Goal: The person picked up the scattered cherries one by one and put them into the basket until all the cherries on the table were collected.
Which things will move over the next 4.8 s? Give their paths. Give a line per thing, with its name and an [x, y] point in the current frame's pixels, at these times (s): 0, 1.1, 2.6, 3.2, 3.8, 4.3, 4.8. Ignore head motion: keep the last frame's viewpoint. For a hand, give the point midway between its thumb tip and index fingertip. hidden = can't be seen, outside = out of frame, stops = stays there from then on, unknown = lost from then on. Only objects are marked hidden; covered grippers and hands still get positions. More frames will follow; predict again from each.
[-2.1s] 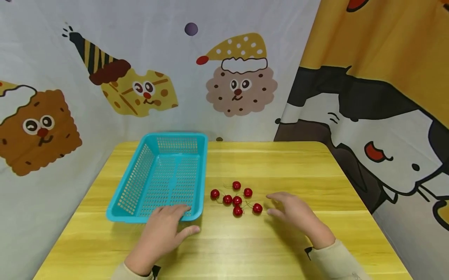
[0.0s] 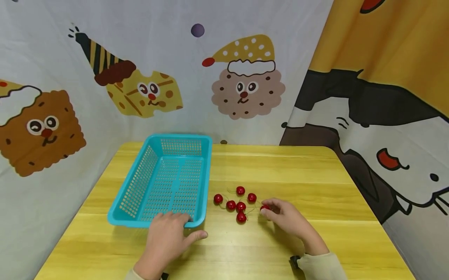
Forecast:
red cherry with stem: [265, 208] [261, 206] [170, 201] [173, 202] stops
right hand: [263, 208] [259, 205] [166, 202] [169, 202] stops

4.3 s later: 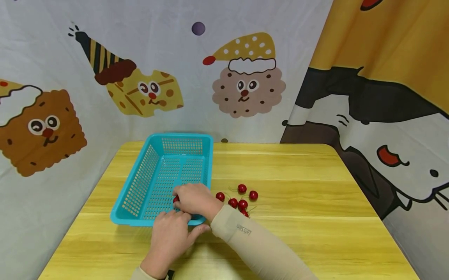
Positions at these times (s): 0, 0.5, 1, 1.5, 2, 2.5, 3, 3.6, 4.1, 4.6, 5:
left hand: [197, 232] [197, 232] [198, 232] [198, 232] [197, 232] [198, 231] [197, 230] [198, 229] [201, 224] stops
right hand: [173, 201] [174, 201] [175, 200] [175, 200] [174, 200] [173, 198] [171, 197] [185, 196] [245, 201] [247, 210] [247, 210]

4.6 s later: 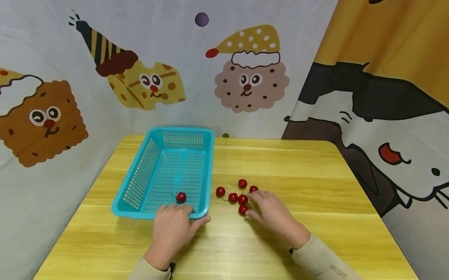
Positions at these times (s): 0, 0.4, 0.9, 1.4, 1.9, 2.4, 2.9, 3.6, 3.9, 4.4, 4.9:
red cherry with stem: [243, 210] [243, 210] [242, 210] [241, 209] [240, 209] [242, 209] [231, 195] [193, 189] [188, 201] hidden hidden
right hand: [248, 206] [247, 205] [244, 206] [248, 207] [248, 211] [250, 210] [240, 199] [203, 191] [198, 200] [190, 205] [187, 202]

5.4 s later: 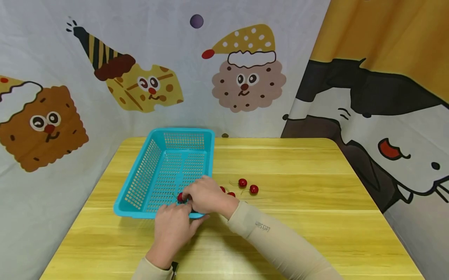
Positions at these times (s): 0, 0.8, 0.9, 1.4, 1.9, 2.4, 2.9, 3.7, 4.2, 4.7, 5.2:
red cherry with stem: [234, 201] [234, 201] [234, 201] [234, 201] [234, 201] [234, 201] [234, 201] [237, 207] [242, 211] [190, 182] [173, 191]
right hand: [187, 201] [185, 202] [185, 202] [205, 201] [273, 193] [271, 201] [253, 210] [247, 213] [244, 213] [191, 184] [171, 193]

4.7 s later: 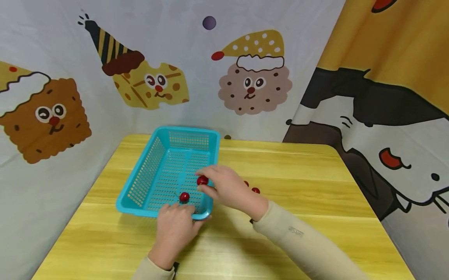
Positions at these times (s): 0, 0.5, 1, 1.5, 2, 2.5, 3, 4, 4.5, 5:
red cherry with stem: [202, 181] [179, 190] hidden hidden hidden hidden hidden [195, 188] stops
right hand: [197, 184] [174, 192] [184, 196] [181, 193] [181, 194] [180, 193] [179, 194] [225, 177] [226, 198] [226, 203]

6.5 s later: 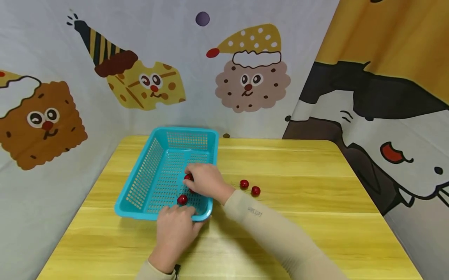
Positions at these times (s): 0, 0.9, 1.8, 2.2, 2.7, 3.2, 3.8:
red cherry with stem: [189, 178] [187, 180] [170, 175] stops
right hand: [185, 178] [187, 181] [185, 180] [185, 179] [220, 174] [221, 205] [217, 200]

